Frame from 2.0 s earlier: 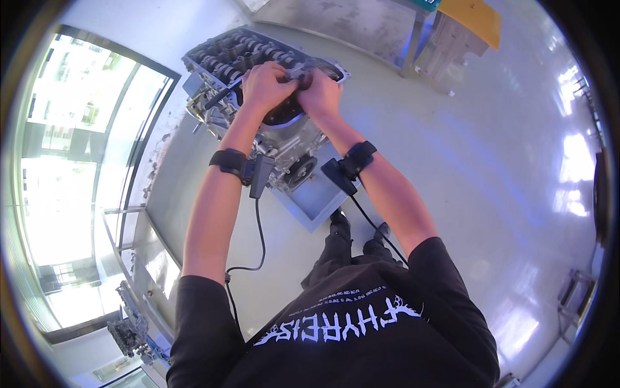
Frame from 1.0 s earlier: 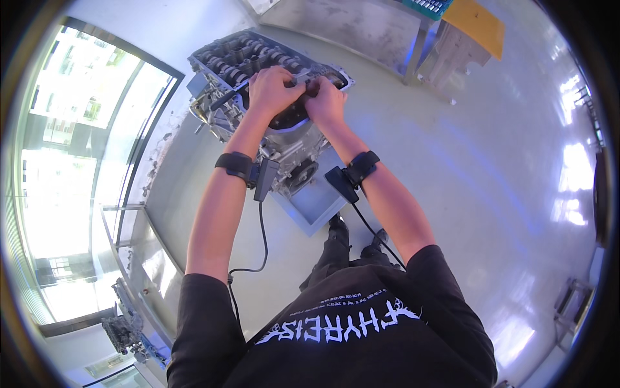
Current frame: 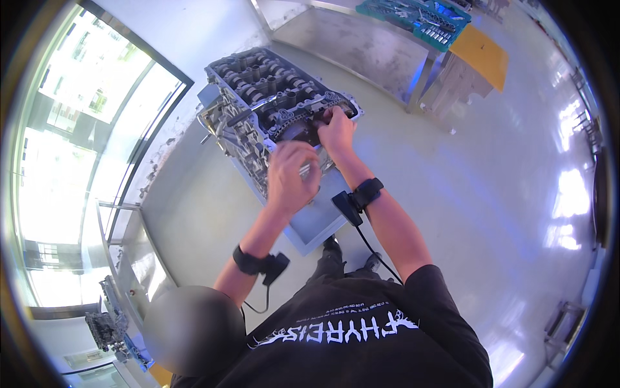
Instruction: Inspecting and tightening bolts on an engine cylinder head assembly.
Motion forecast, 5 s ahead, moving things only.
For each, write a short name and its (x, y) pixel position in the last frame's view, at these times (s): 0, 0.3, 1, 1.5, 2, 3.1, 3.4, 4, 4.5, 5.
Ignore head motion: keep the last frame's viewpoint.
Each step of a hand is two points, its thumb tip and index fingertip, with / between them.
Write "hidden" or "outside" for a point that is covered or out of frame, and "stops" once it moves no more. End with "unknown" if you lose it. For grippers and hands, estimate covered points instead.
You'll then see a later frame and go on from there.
left hand: (313, 159)/(314, 154) (318, 174)/(325, 168) (319, 177)/(326, 176) (318, 179)/(323, 179) (315, 182)/(321, 182) (258, 160)/(264, 158) (267, 149)/(271, 145) (303, 113)/(316, 104) stops

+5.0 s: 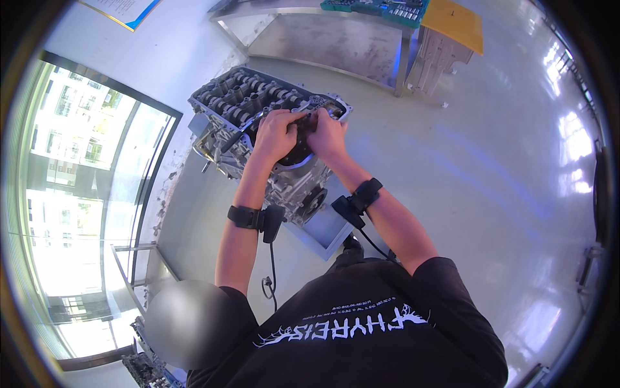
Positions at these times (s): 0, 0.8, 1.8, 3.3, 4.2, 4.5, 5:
chrome ratchet wrench with black handle and socket extension: (242, 131) (242, 131) (242, 131) (234, 127) (288, 207) (289, 213) (290, 216)
left hand: (293, 122)/(302, 109) (294, 122)/(302, 109) (295, 122)/(302, 111) (240, 126)/(241, 117) (271, 167)/(299, 167) (272, 168)/(288, 182) (277, 173)/(290, 188)
right hand: (315, 129)/(316, 117) (316, 131)/(316, 118) (316, 128)/(318, 116) (321, 129)/(323, 119) stops

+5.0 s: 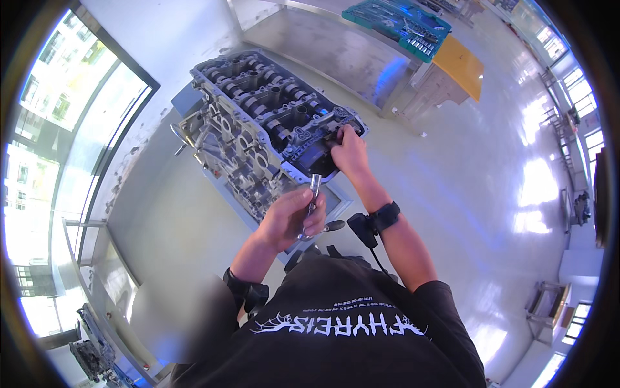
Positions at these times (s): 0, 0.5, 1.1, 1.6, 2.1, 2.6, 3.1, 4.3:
chrome ratchet wrench with black handle and socket extension: (312, 233) (326, 229) (399, 178) (392, 148) (369, 118) (364, 124) (355, 123) (358, 123)
left hand: (307, 185)/(318, 203) (324, 182)/(332, 202) (370, 163)/(381, 168) (352, 154)/(365, 154) (363, 178)/(379, 182) (368, 192)/(381, 195) (347, 172)/(349, 164) (342, 178)/(343, 156)
right hand: (332, 141)/(343, 135) (341, 141)/(346, 136) (397, 196)/(377, 186) (382, 151)/(383, 154) (358, 131)/(364, 129) (351, 133)/(357, 133) (346, 134)/(348, 131) (349, 120)/(355, 134)

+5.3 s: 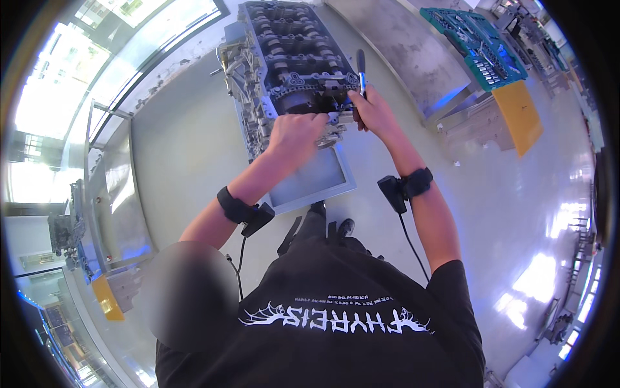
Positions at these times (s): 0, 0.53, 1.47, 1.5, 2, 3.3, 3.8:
left hand: (311, 128)/(319, 116) (306, 130)/(320, 115) (320, 127)/(327, 117) (321, 127)/(328, 118) (307, 104)/(318, 97) (330, 101)/(331, 99) (328, 101)/(332, 99)
right hand: (350, 85)/(355, 94) (342, 85)/(349, 94) (356, 89)/(354, 97) (357, 89)/(355, 97) (358, 89)/(356, 99) (357, 90)/(357, 94) (361, 106)/(355, 91)

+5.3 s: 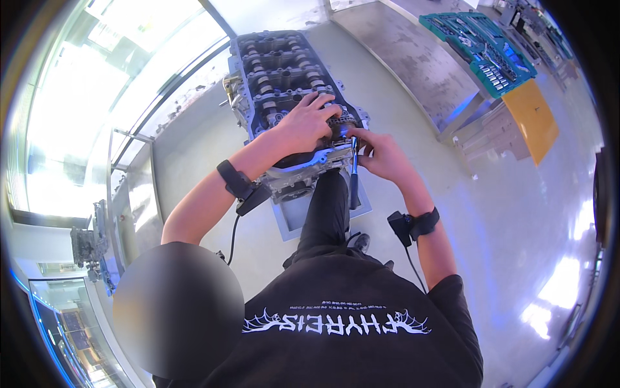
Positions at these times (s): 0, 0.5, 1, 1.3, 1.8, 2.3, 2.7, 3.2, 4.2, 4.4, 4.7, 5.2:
chrome ratchet wrench with black handle and socket extension: (355, 158) (356, 123) (359, 137) (361, 138) (356, 144) (362, 154) (364, 158) (364, 156) (360, 160) (361, 160) (363, 154) (359, 142)
left hand: (322, 139)/(324, 137) (306, 119)/(309, 110) (343, 151)/(357, 157) (341, 137)/(357, 135) (339, 137)/(353, 134) (337, 141)/(348, 143) (343, 143)/(350, 147) (339, 142)/(349, 145) stops
right hand: (358, 153)/(351, 132) (350, 130)/(358, 146) (355, 125)/(357, 150) (358, 128)/(358, 152) (355, 148)/(351, 131) (351, 141)/(351, 127) (355, 137)/(354, 137) (359, 150)/(352, 128) (356, 151)/(353, 131) (355, 149)/(353, 134) (359, 150)/(355, 132) (362, 147)/(352, 126)

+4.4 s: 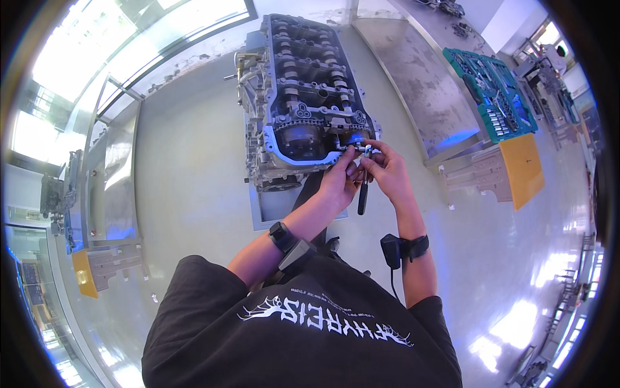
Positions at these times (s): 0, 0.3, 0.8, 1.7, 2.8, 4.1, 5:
chrome ratchet wrench with black handle and socket extension: (366, 170) (370, 165) (369, 152) (367, 153) (362, 161) (366, 174) (368, 149)
left hand: (350, 143)/(359, 149) (350, 144)/(360, 149) (350, 144)/(361, 151) (350, 148)/(354, 154) (346, 144)/(349, 156) (350, 147)/(357, 152) (345, 148)/(348, 156)
right hand: (365, 158)/(365, 143) (367, 160)/(367, 142) (371, 158)/(368, 136) (371, 158)/(369, 142) (365, 166)/(363, 149) (382, 166)/(369, 186) (358, 143)/(369, 138)

